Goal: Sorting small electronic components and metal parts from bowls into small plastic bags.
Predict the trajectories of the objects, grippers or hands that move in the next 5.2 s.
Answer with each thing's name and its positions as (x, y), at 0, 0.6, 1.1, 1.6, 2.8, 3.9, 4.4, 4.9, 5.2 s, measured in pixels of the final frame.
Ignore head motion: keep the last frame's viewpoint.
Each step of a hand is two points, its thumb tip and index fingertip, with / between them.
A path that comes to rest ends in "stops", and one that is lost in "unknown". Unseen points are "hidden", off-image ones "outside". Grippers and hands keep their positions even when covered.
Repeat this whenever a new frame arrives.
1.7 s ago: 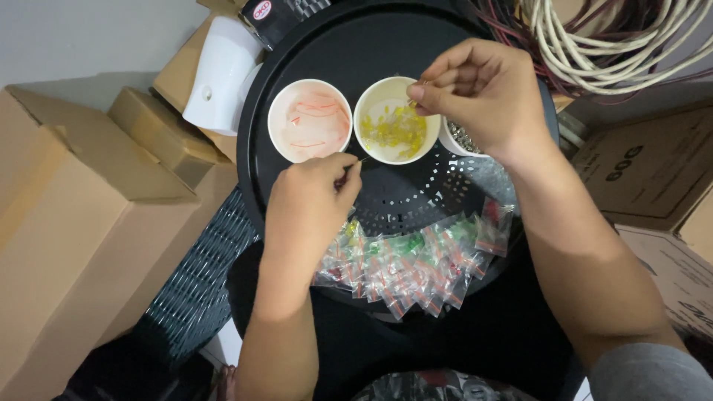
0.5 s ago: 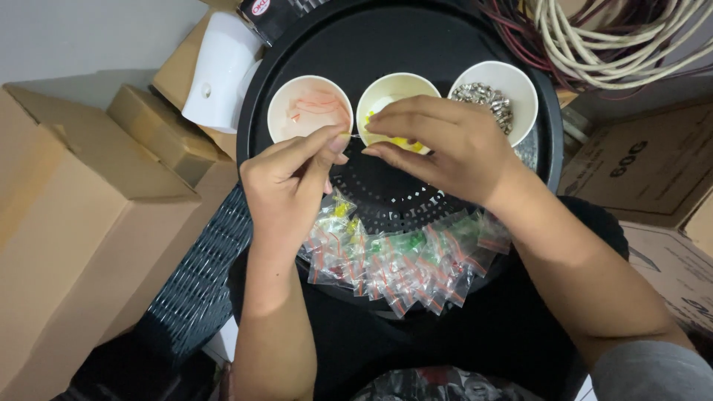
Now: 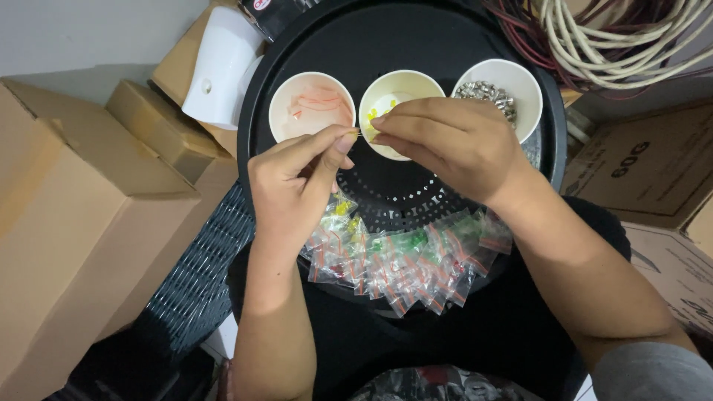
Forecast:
small yellow LED: (356, 131) (365, 137) (370, 141) (372, 140) (362, 151) (365, 127) (368, 141) (368, 145) (371, 146)
left hand: (346, 134)/(355, 121) (358, 141)/(363, 136) (367, 143)/(367, 135) (370, 152)/(364, 138) (358, 154)/(364, 146) (348, 136)/(350, 129) (346, 137)/(356, 119) (360, 151)/(372, 131) (361, 151)/(367, 137)
right hand: (380, 129)/(375, 125) (384, 129)/(380, 130) (380, 134)/(373, 131) (380, 134)/(375, 127) (378, 179)/(377, 147) (381, 139)/(372, 122) (379, 151)/(371, 149) (378, 166)/(376, 169) (379, 163)/(377, 162)

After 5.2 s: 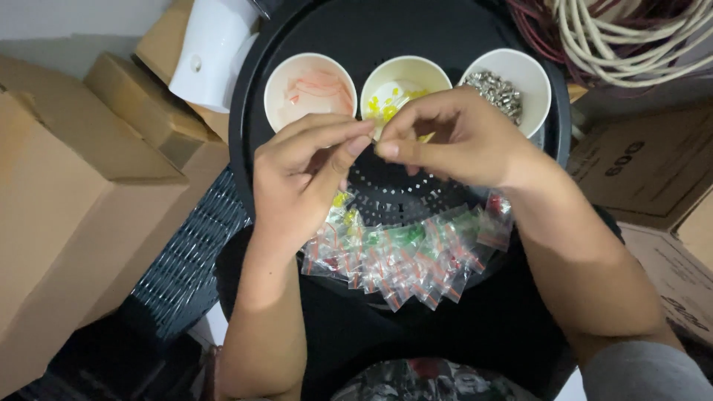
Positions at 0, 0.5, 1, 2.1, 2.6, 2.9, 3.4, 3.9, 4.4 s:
small yellow LED: (374, 136) (359, 158) (351, 167) stops
small yellow LED: hidden hidden hidden hidden hidden hidden hidden (382, 111) (363, 109)
left hand: (364, 141)/(371, 126) (346, 164)/(359, 151) (337, 163)/(352, 145) (345, 147)/(349, 147) (343, 131)/(345, 124) (361, 123)/(354, 113) (379, 122)/(372, 112) (372, 119)/(368, 108) (358, 114)/(353, 107)
right hand: (382, 154)/(379, 153) (417, 92)/(415, 96) (413, 92)/(413, 94) (389, 110)/(380, 100) (407, 122)/(391, 111) (400, 104)/(391, 67) (388, 135)/(375, 116) (390, 116)/(386, 109) (381, 114)/(368, 102)

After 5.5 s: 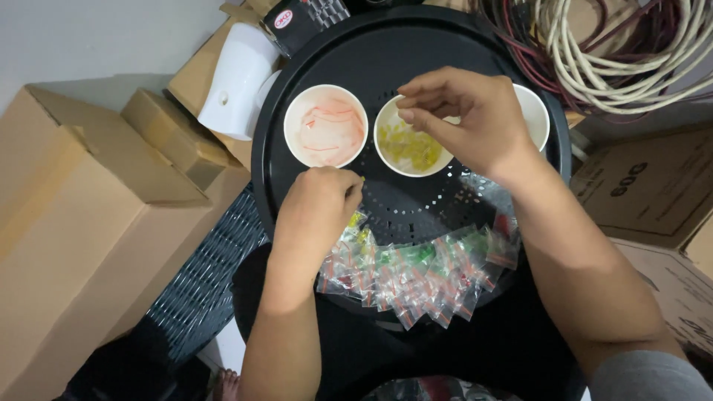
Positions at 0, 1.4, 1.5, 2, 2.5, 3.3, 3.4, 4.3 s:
small yellow LED: hidden hidden (410, 136) (399, 155) (370, 186) hidden hidden hidden
left hand: (353, 186)/(341, 208) (391, 166)/(378, 167) (392, 166)/(379, 167) (394, 156)/(394, 151) (368, 190)/(339, 210) (371, 196)/(353, 213) (387, 203)/(371, 207) (383, 198)/(377, 201)
right hand: (405, 116)/(403, 94) (417, 143)/(403, 119) (418, 143)/(398, 115) (400, 161)/(388, 117) (420, 131)/(429, 86) (423, 132)/(425, 96) (420, 132)/(420, 99) (419, 136)/(414, 106)

